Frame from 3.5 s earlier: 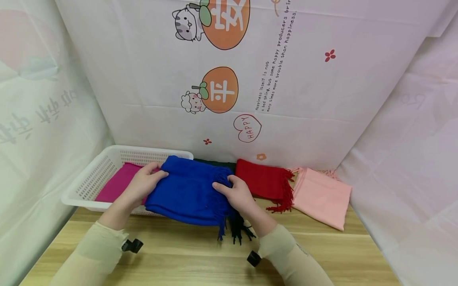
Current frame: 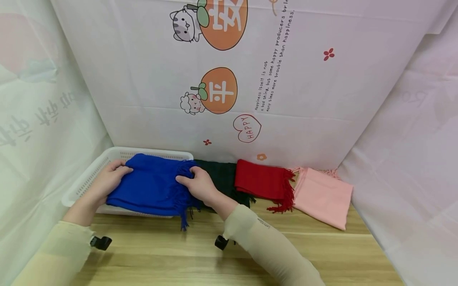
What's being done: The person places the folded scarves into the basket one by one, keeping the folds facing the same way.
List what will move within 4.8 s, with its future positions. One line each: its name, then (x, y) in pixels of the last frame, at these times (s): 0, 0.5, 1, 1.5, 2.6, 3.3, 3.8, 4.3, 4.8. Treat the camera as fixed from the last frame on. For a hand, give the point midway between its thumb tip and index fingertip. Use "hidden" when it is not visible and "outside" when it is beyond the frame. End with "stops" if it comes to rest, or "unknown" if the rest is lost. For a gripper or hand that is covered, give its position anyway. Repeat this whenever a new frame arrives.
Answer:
blue folded scarf: (150, 184) (146, 183) (144, 182) (141, 180) (136, 181) (133, 182) stops
left hand: (137, 169) (132, 169) (129, 168) (126, 167) (117, 168) (115, 168) (117, 171) (116, 173) (115, 176)
right hand: (187, 178) (183, 171) (180, 169) (174, 168) (164, 169) (160, 170) (160, 172) (159, 178) (160, 182)

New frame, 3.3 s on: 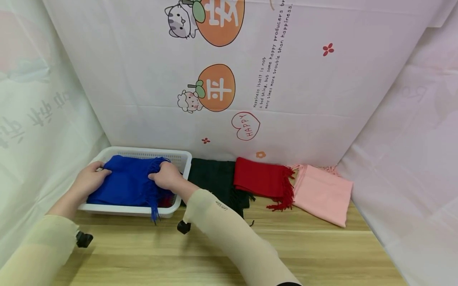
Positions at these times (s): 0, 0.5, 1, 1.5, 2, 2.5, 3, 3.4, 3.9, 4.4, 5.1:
left hand: (112, 168) (114, 171) (113, 173) (113, 177) (114, 178) (114, 177) (115, 177) (120, 178) (134, 177) (150, 179) (171, 179)
right hand: (158, 170) (157, 171) (157, 178) (158, 182) (162, 177) (163, 178) (162, 179) (165, 180) (174, 182) (190, 183) (217, 183)

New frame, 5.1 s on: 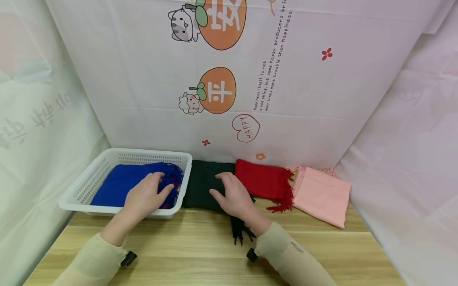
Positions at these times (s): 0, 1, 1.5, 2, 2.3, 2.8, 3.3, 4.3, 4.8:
left hand: (172, 181) (196, 183) (208, 188) (223, 197) (231, 202) (245, 206) (259, 211) (275, 212) (280, 213)
right hand: (218, 184) (243, 183) (256, 181) (269, 180) (276, 179) (288, 181) (300, 181) (316, 180) (320, 179)

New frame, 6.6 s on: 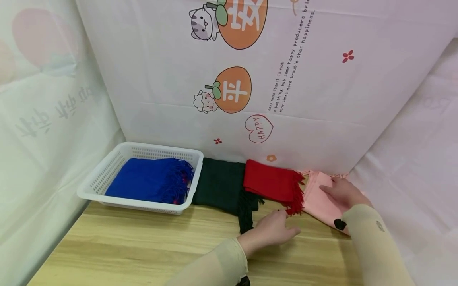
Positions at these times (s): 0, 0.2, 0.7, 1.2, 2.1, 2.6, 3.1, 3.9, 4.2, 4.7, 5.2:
light pink folded scarf: (329, 202) (330, 203) (330, 205) (330, 209) (330, 217) (329, 224) (326, 229) (328, 234) (327, 234) (325, 234) (323, 232)
left hand: (299, 223) (299, 223) (301, 225) (307, 220) (306, 226) (306, 226) (307, 226) (308, 231) (308, 231) (311, 227) (307, 226)
right hand: (331, 182) (331, 183) (332, 186) (336, 189) (345, 201) (344, 209) (343, 217) (340, 218) (339, 216) (335, 214) (330, 212)

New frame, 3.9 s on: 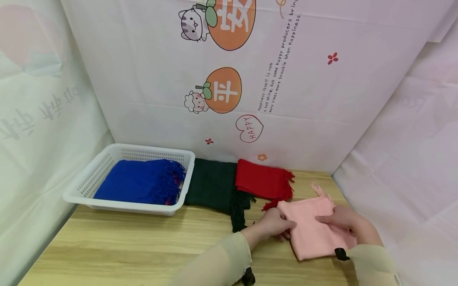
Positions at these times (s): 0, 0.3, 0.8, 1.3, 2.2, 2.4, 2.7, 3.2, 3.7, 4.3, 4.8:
light pink folded scarf: (316, 228) (316, 228) (314, 228) (312, 227) (305, 226) (303, 225) (302, 225) (301, 225) (297, 224) (286, 221) (276, 218)
left hand: (299, 227) (299, 227) (301, 223) (297, 222) (286, 215) (284, 212) (284, 214) (283, 213) (279, 211) (270, 208) (261, 204)
right hand: (329, 214) (327, 212) (324, 210) (319, 208) (314, 211) (313, 211) (311, 210) (311, 211) (308, 210) (300, 207) (291, 206)

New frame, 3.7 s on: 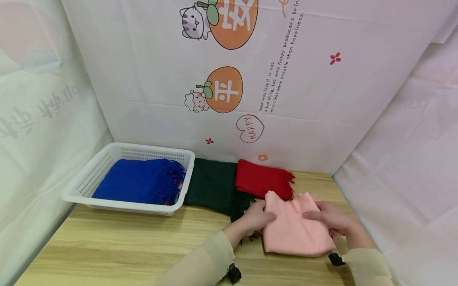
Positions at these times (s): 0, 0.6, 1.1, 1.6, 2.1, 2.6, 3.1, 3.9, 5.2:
light pink folded scarf: (297, 226) (286, 223) (276, 219) (266, 213) (261, 206) (251, 203) (241, 200) (221, 195) (198, 192)
left hand: (280, 212) (270, 209) (261, 205) (251, 197) (245, 189) (235, 186) (226, 182) (208, 177) (186, 172)
right hand: (308, 212) (300, 209) (292, 207) (284, 200) (282, 193) (273, 192) (265, 188) (247, 184) (225, 181)

